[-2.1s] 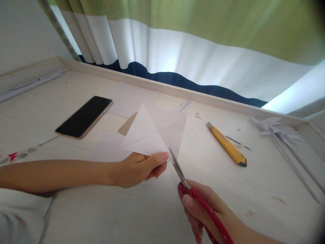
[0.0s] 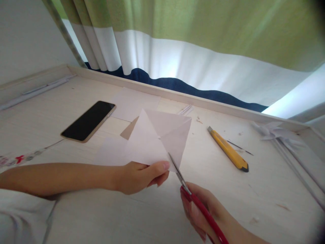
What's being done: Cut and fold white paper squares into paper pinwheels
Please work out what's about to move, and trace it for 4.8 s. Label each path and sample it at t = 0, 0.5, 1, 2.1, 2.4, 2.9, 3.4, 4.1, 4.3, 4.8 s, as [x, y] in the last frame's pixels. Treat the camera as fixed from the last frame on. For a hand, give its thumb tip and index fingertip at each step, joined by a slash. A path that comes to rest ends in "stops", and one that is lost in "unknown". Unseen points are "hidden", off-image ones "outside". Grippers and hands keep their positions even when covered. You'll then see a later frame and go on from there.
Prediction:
right hand: [184, 211]/[186, 214] [184, 203]/[186, 215] [185, 210]/[190, 219] [191, 230]/[189, 212] [187, 233]/[189, 215] [185, 219]/[187, 214] [180, 200]/[186, 206] [188, 202]/[188, 211] [187, 203]/[187, 210] [184, 206]/[187, 213]

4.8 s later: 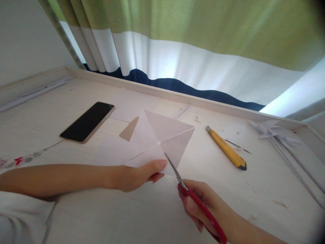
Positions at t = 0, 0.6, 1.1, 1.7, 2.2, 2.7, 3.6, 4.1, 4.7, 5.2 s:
red-handled scissors: [188, 191] [187, 193] [187, 194] [187, 194] [188, 194] [187, 195] [200, 176] [199, 165] [198, 154] [200, 157]
white paper square with diagonal cuts: [159, 143] [160, 146] [160, 146] [159, 145] [161, 148] [161, 150] [156, 143] [170, 158] stops
left hand: [167, 162]/[152, 181] [168, 165]/[150, 184] [167, 167]/[151, 185] [168, 165]/[149, 184] [169, 168]/[153, 187] [170, 171]/[152, 188] [165, 153]/[153, 175] [177, 176]/[161, 185] [167, 231]/[162, 216] [159, 184]/[165, 178]
right hand: [182, 204]/[186, 211] [182, 223]/[184, 210] [186, 209]/[185, 213] [184, 224]/[185, 211] [188, 224]/[184, 211] [181, 203]/[184, 211] [191, 189]/[198, 187] unknown

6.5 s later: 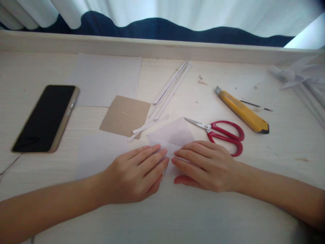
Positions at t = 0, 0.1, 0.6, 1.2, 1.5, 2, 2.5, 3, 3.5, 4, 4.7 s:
left hand: [160, 173]/[169, 162] [160, 174]/[170, 162] [161, 174]/[167, 165] [158, 178]/[169, 169] [156, 172]/[173, 161] [157, 173]/[173, 162] [156, 173]/[171, 162] [156, 173]/[168, 161] [156, 172]/[168, 160] [156, 171]/[169, 159] [157, 171]/[171, 156]
right hand: [180, 178]/[174, 162] [180, 179]/[173, 161] [186, 171]/[173, 161] [186, 164]/[177, 157] [187, 163]/[178, 156] [184, 162]/[177, 158] [182, 161]/[175, 156] stops

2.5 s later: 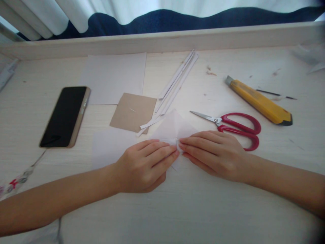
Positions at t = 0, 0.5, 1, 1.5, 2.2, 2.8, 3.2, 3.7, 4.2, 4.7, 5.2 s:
left hand: [164, 167]/[179, 156] [164, 167]/[176, 155] [164, 166]/[176, 154] [164, 165]/[177, 153] [165, 164]/[179, 150] stops
right hand: [190, 155]/[183, 150] [191, 155]/[184, 149] [190, 154]/[184, 148] [189, 152]/[183, 147] [189, 153]/[183, 148] [188, 153]/[182, 148] [189, 154]/[182, 148] [192, 181]/[185, 163] [191, 181]/[189, 165] [204, 177]/[201, 165] [193, 128]/[192, 121]

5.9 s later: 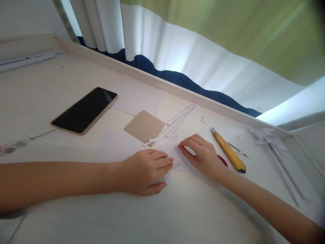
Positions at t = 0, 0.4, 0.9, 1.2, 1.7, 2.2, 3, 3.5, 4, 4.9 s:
left hand: [167, 185]/[175, 166] [166, 184]/[175, 165] [168, 183]/[174, 167] [167, 183]/[174, 167] [167, 184]/[174, 166] [168, 185]/[174, 166] [167, 187]/[175, 169] [167, 186]/[175, 168] [167, 187]/[175, 169] [152, 155]/[164, 155]
right hand: [183, 148]/[179, 148] [181, 160]/[176, 157] [182, 165]/[175, 158] [182, 170]/[175, 160] [181, 171]/[175, 161] [180, 171]/[175, 160] [179, 169]/[175, 160] [180, 170]/[175, 160] [180, 169]/[174, 160] [183, 167]/[174, 159]

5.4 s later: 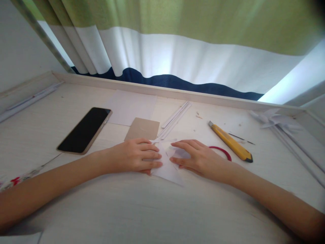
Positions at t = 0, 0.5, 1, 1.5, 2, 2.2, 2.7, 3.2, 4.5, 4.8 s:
white paper square with diagonal cuts: [167, 160] [168, 159] [171, 159] [174, 158] [178, 159] [178, 159] [178, 160] [183, 166] stops
left hand: [152, 171]/[162, 167] [152, 196]/[168, 164] [168, 215]/[177, 172] [177, 219]/[178, 170] [178, 216]/[178, 169] [177, 216]/[178, 170] [177, 215]/[179, 171] [176, 214]/[180, 174] stops
right hand: [181, 165]/[172, 161] [181, 166]/[171, 161] [180, 167]/[170, 159] [187, 156]/[176, 141] [193, 157]/[188, 157] [201, 162]/[189, 159] [202, 175]/[188, 168] [203, 185]/[192, 180] [200, 181]/[193, 177] [189, 168]/[186, 166]

